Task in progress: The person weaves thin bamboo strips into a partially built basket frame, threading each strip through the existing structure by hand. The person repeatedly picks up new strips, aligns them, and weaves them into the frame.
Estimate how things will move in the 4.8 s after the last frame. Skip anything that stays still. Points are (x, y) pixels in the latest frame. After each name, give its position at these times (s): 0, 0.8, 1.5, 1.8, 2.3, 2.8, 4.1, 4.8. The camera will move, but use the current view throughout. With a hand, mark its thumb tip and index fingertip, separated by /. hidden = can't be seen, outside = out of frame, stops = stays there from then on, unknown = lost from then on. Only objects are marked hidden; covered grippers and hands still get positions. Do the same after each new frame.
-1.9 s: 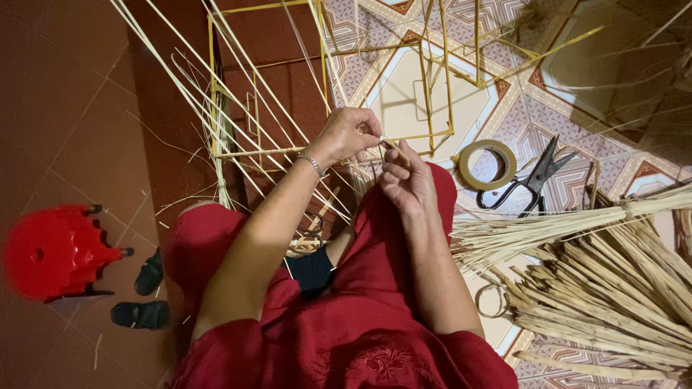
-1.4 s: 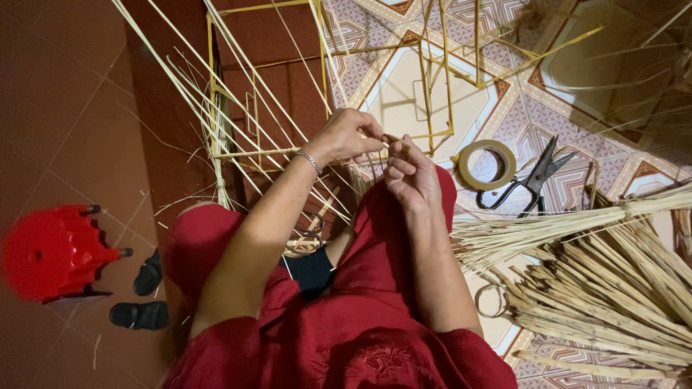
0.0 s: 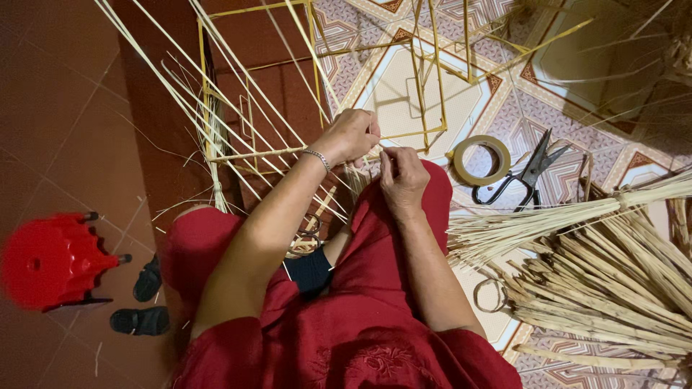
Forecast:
left hand: (376, 139)/(375, 141) (371, 139)/(378, 127) (375, 143)/(381, 124) (375, 143)/(378, 131) (377, 146)/(384, 142) (370, 153)/(380, 136) (206, 135)/(200, 125) (235, 131)/(234, 132)
right hand: (384, 153)/(388, 151) (388, 158)/(390, 153) (392, 128)/(399, 128) (391, 124)/(396, 126) (398, 153)/(397, 135) (385, 137)/(394, 134) (383, 138)/(386, 133) (382, 105)/(390, 119)

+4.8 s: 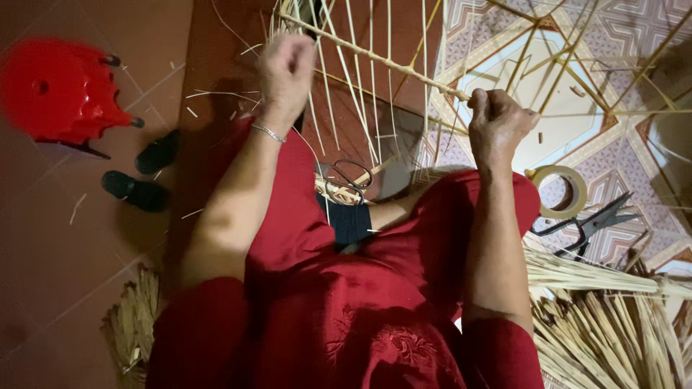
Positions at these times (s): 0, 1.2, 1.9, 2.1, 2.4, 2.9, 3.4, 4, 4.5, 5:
yellow wire basket frame with attached strips: (427, 38) (427, 35) (429, 33) (427, 32) (427, 34) (424, 39) (413, 44) (412, 44) (410, 26) (405, 16)
left hand: (315, 44)/(314, 45) (331, 86)/(322, 97) (322, 77)/(309, 83) (317, 82)/(312, 92) (323, 97)/(315, 106) (328, 81)/(320, 90) (415, 127)/(403, 134) (411, 124)/(405, 129) (408, 119)/(398, 119) (423, 100)/(437, 97)
right hand: (477, 90)/(475, 107) (479, 92)/(478, 107) (480, 91)/(479, 107) (480, 92)/(480, 107) (480, 92)/(479, 106) (473, 93)/(477, 102) (467, 91)/(472, 99) (464, 92)/(471, 102) (461, 93)/(460, 102) (454, 94)/(459, 84)

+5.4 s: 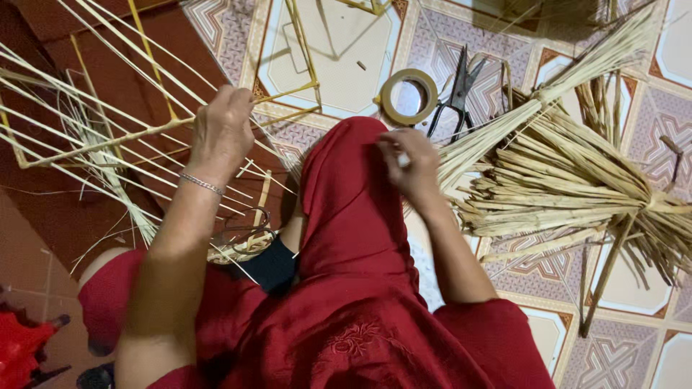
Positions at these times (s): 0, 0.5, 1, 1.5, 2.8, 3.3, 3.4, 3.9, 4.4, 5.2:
yellow wire basket frame with attached strips: (151, 76) (150, 73) (148, 68) (155, 75) (181, 44) (175, 45) stops
thin pale bamboo strip: hidden hidden (385, 181) (391, 185) hidden (249, 33) (244, 33) (242, 33) (253, 47) (245, 27)
left hand: (246, 103)/(251, 101) (245, 103)/(243, 102) (246, 102)/(243, 101) (250, 99)/(249, 99) (272, 95)/(280, 103) (272, 102)/(274, 100) (271, 100)/(274, 99) (273, 101)/(275, 87) (270, 94)/(273, 93) (276, 82)/(277, 88)
right hand: (383, 141)/(382, 134) (429, 175)/(426, 176) (340, 234)/(332, 226) (395, 184)/(394, 174) outside outside outside outside (301, 62)/(303, 71) (282, 105)/(300, 86)

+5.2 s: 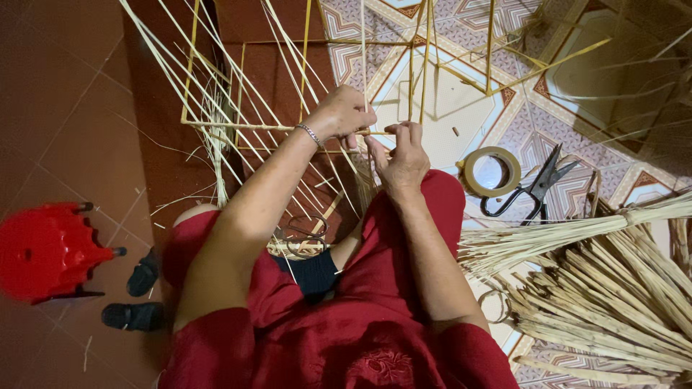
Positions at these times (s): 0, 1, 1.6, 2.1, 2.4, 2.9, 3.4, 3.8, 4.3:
yellow wire basket frame with attached strips: (306, 70) (275, 58) (313, 79) (311, 73) (312, 71) (279, 69) (276, 66) (281, 69) (303, 70)
thin pale bamboo strip: (364, 70) (289, 40) (299, 78) (292, 76) (292, 73) (295, 57) (300, 47) (315, 55) (346, 65)
flat tan dried fiber strip: hidden hidden (499, 297) (497, 296) (490, 284) (436, 262) (433, 260) (427, 280) (375, 240)
left hand: (371, 119)/(369, 124) (328, 124)/(327, 120) (316, 114)/(315, 109) (309, 113)/(308, 109) (310, 112)/(309, 108) (323, 118)/(323, 113) (328, 120)/(327, 115) (344, 126)/(342, 125) (363, 127)/(361, 127)
right hand: (369, 138)/(390, 129) (349, 147)/(365, 120) (527, 287)/(526, 284) (497, 270)/(495, 272) (451, 258)/(451, 255) (396, 262)/(392, 261) (488, 260)/(478, 266) (494, 275)/(488, 269) (367, 201)/(358, 206)

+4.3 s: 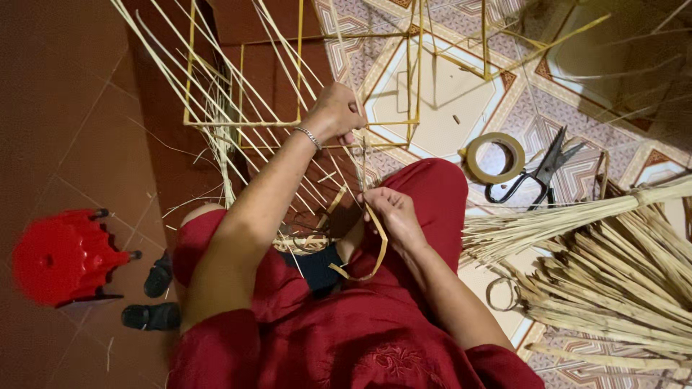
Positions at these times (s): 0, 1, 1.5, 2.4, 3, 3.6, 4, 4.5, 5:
thin pale bamboo strip: (344, 59) (340, 58) (342, 58) (345, 51) (350, 54) (359, 61) (359, 59) (361, 57) (369, 61)
flat tan dried fiber strip: (381, 232) (372, 206) (395, 189) (412, 59) (388, 142) (381, 143) (389, 116) (399, 60) (387, 147)
left hand: (364, 121)/(362, 121) (366, 121)/(366, 120) (366, 122)/(367, 115) (372, 127)/(374, 110) (374, 129)/(377, 122) (367, 130)/(373, 116) (365, 136)/(373, 114) (372, 129)/(377, 122) (375, 135)/(378, 130)
right hand: (371, 194)/(362, 199) (355, 157)/(348, 156) (391, 158)/(385, 163) (426, 36)/(405, 40) (397, 140)/(397, 130) (386, 155)/(390, 155) (406, 115)/(397, 123) (428, 28)/(400, 39) (383, 149)/(392, 128)

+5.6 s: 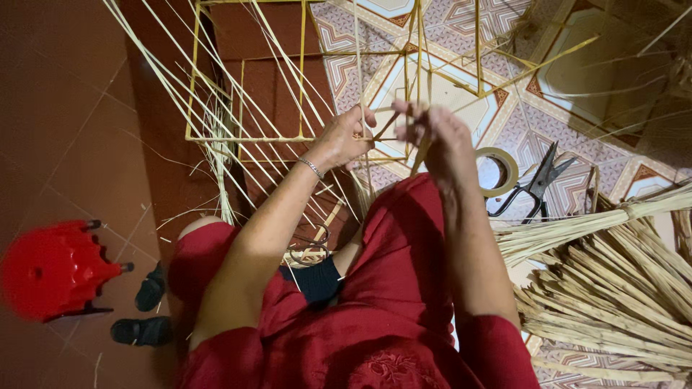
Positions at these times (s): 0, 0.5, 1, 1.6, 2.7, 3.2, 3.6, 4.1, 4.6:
yellow wire basket frame with attached strips: (303, 78) (302, 76) (301, 78) (302, 76) (299, 94) stops
thin pale bamboo strip: (359, 73) (365, 70) (365, 74) (364, 71) (357, 94) (357, 94) (357, 94) hidden hidden
flat tan dried fiber strip: (405, 113) (409, 68) (386, 160) (382, 119) (385, 151) (380, 162) stops
left hand: (371, 147)/(372, 125) (373, 146)/(378, 140) (373, 148)/(379, 125) (374, 145)/(379, 129) (323, 124)/(325, 114) (316, 185)/(319, 177) (415, 250)/(418, 246) (444, 248)/(444, 245) (446, 241)/(447, 239)
right hand: (432, 110)/(416, 120) (432, 65)/(405, 80) (386, 173)/(387, 169) (383, 105)/(390, 95) (387, 161)/(396, 168) (456, 200)/(457, 197) (539, 271)/(536, 277) (494, 250)/(494, 251) (495, 251)/(500, 258)

